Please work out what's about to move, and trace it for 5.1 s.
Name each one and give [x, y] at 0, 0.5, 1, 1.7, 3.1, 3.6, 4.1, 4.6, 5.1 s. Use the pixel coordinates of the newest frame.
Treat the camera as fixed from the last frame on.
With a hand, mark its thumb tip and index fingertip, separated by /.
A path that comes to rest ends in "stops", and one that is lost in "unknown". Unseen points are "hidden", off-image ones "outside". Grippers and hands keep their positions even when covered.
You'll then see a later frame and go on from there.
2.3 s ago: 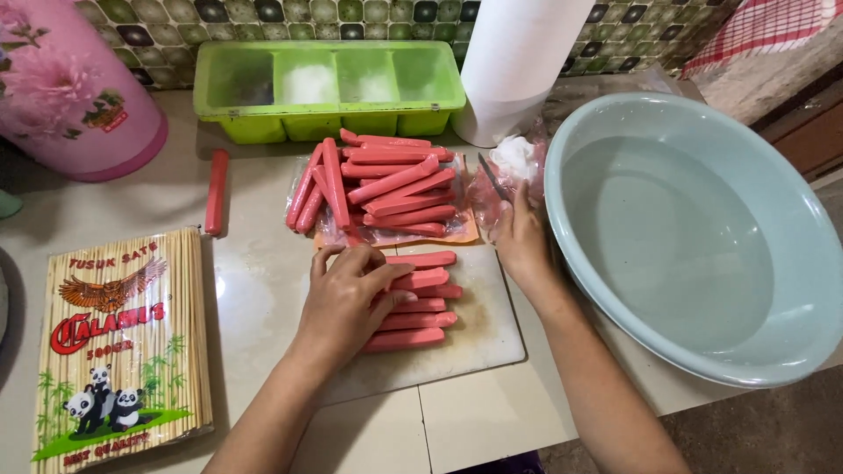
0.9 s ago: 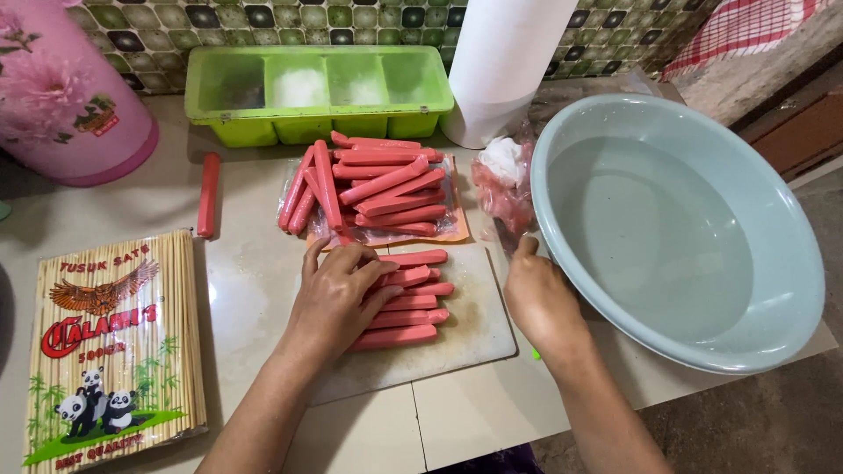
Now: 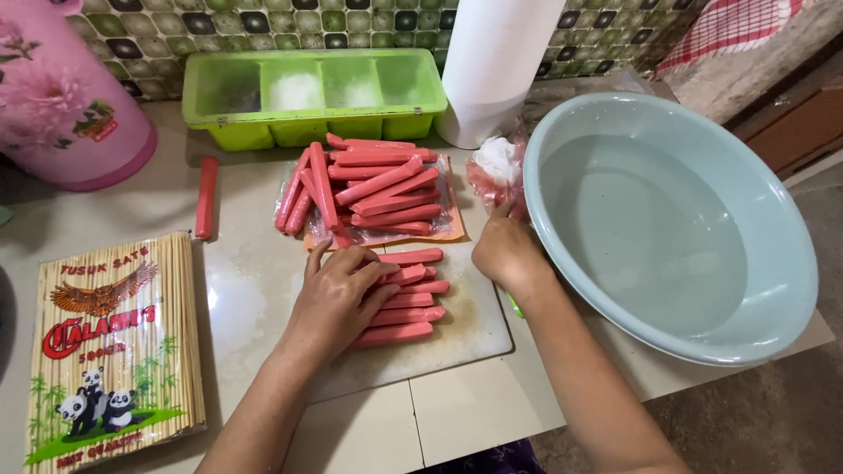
small knife with green handle: [506, 279] [508, 301] [521, 307] [495, 220] [423, 251] [429, 246] [421, 237] stops
red sausage: [205, 198] [205, 198] [205, 198] [205, 198] [366, 233] [351, 228] [353, 235] [345, 217] [344, 219]
left hand: [391, 287]/[392, 272] [390, 288]/[391, 268] [387, 280]/[390, 260] [219, 215]/[181, 216] [368, 241]/[379, 218] [378, 237]/[364, 216] [370, 237]/[375, 239] [347, 226]/[360, 192] [360, 227]/[359, 203]
right hand: [496, 238]/[509, 203] [495, 257]/[502, 217] [503, 259]/[510, 223] [477, 227]/[477, 234] [434, 263]/[415, 235] [442, 258]/[426, 233] [434, 253]/[419, 223] [430, 252]/[412, 223] [430, 257]/[413, 229]

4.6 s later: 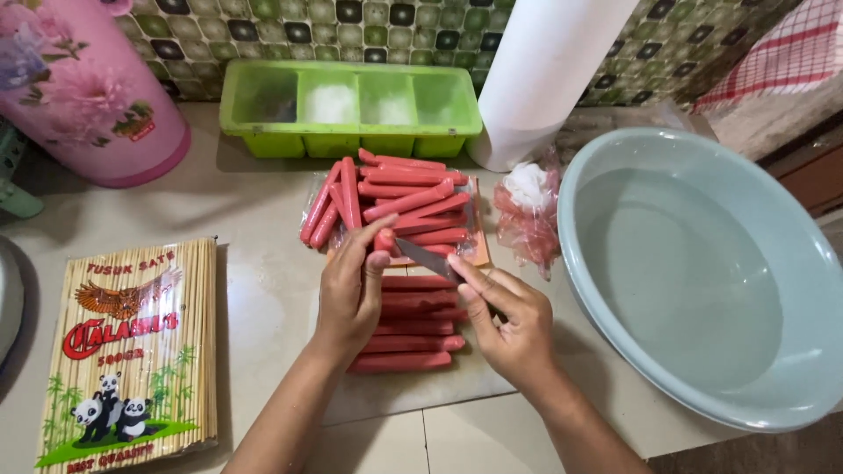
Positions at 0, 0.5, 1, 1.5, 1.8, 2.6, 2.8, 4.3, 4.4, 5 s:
small knife with green handle: [450, 271] [448, 272] [444, 273] [469, 257] [445, 274] [466, 250] [486, 257] [457, 281] [458, 282] [455, 290]
red sausage: [382, 246] [380, 248] [381, 249] [413, 283] [378, 257] [403, 270] [397, 259] [407, 255] [409, 255] [416, 263]
left hand: [379, 250]/[394, 215] [391, 251]/[392, 227] [394, 251]/[397, 237] [435, 280]/[444, 273] [394, 254]/[394, 239] [440, 273]/[454, 280] [421, 265]/[431, 262] [415, 270]/[440, 269] [418, 270]/[441, 267] [422, 272]/[435, 254]
right hand: [462, 285]/[446, 254] [461, 288]/[446, 259] [457, 291]/[445, 259] [484, 277]/[471, 243] [458, 291]/[445, 261] [477, 275]/[467, 236] [498, 274]/[482, 233] [469, 286]/[445, 270] [470, 284]/[448, 268] [466, 288]/[437, 259]

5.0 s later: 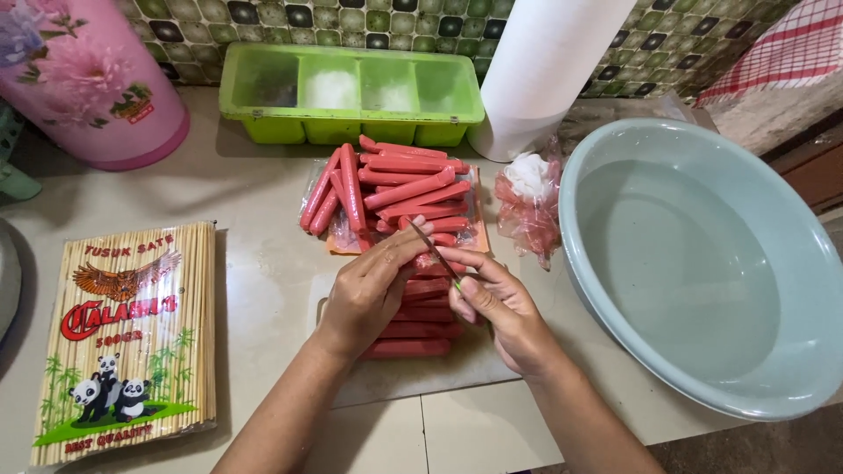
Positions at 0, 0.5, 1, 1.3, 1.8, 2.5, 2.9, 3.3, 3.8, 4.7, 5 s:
small knife with green handle: [454, 278] [448, 278] [454, 265] [464, 262] [494, 243] [503, 241] [513, 238] [530, 227] [535, 209] [523, 235] [520, 231]
red sausage: [416, 248] [412, 254] [419, 252] [421, 248] [422, 249] [346, 208] [329, 203] [333, 203] [339, 207] [349, 211] [350, 212]
clear plastic sausage casing strip: hidden hidden hidden [446, 251] [457, 233] [451, 210] [452, 206] hidden hidden hidden hidden
left hand: [422, 260]/[435, 241] [425, 262]/[428, 255] [434, 274]/[436, 261] [433, 272]/[439, 254] [428, 269]/[433, 251] [309, 209]/[291, 181] [289, 208]/[268, 181] [292, 206]/[274, 182] [298, 207]/[282, 182] [309, 207]/[294, 182] [311, 209]/[293, 181]
right hand: [466, 275]/[437, 247] [454, 289]/[432, 255] [464, 272]/[446, 247] [472, 268]/[457, 241] [502, 251]/[494, 220] [509, 234]/[509, 210] [521, 227]/[521, 209] [526, 225]/[543, 195] [523, 235]/[542, 196] [516, 245]/[555, 204] [508, 243]/[525, 198]

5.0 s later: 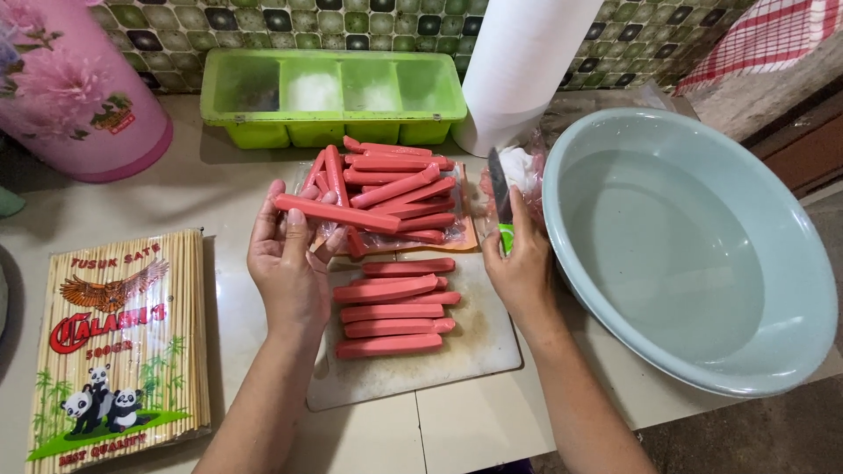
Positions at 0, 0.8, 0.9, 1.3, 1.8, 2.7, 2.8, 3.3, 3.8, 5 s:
small knife with green handle: [506, 225] [461, 246] [457, 255] [454, 278] [456, 271] [483, 251] [473, 252] [450, 265] [447, 260] [443, 268]
red sausage: [336, 213] [385, 263] [390, 264] [394, 256] [366, 235] [411, 269] [409, 263] [415, 266] [412, 267] [403, 267]
left hand: [296, 212]/[278, 185] [379, 236]/[387, 202] [387, 240]/[394, 207] [402, 254]/[404, 222] [369, 234]/[369, 209] [430, 270]/[439, 249] [420, 267]/[429, 245] [421, 267]/[432, 244] [427, 266]/[431, 243] [431, 272]/[431, 261]
right hand: [494, 237]/[509, 192] [472, 254]/[451, 230] [464, 262]/[444, 232] [449, 285]/[440, 243] [447, 280]/[448, 243] [495, 255]/[482, 227] [488, 259]/[469, 234] [464, 274]/[439, 249] [456, 268]/[438, 241] [445, 266]/[437, 245]

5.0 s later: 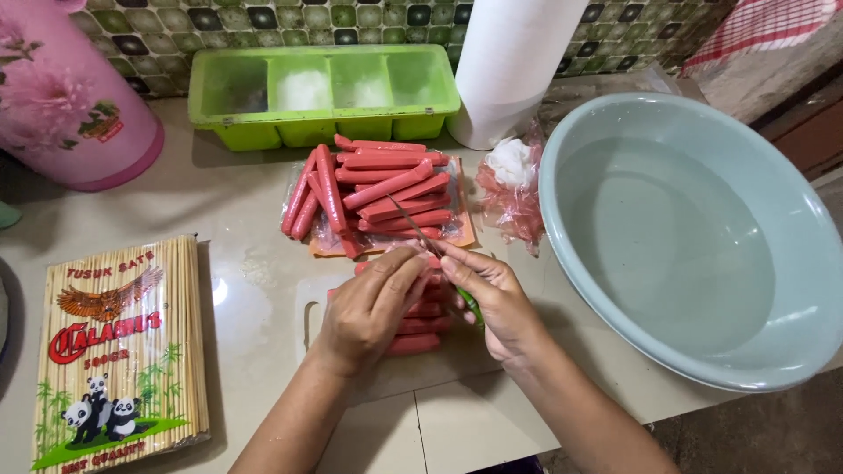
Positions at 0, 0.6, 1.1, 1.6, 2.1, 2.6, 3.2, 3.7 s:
small knife with green handle: [443, 265] [475, 248] [488, 236] [485, 238] [482, 238] [504, 222] [513, 209] [505, 221]
red sausage: [399, 266] [340, 226] [323, 221] [324, 223] [322, 222] [315, 216] [325, 222] [331, 224]
clear plastic sausage casing strip: hidden [427, 228] [433, 217] [436, 217] [432, 215] [455, 218] hidden hidden
left hand: [427, 270]/[427, 259] [297, 219]/[285, 200] [266, 215]/[254, 193] [269, 216]/[258, 193] [266, 217]/[256, 193] [259, 216]/[248, 194] [273, 216]/[263, 195] [279, 215]/[273, 193]
right hand: [444, 263]/[436, 241] [473, 236]/[463, 214] [500, 214]/[480, 202] [486, 226]/[486, 206] [476, 233]/[482, 198] [497, 223]/[511, 190] [506, 234]/[512, 193] [501, 232]/[525, 192]

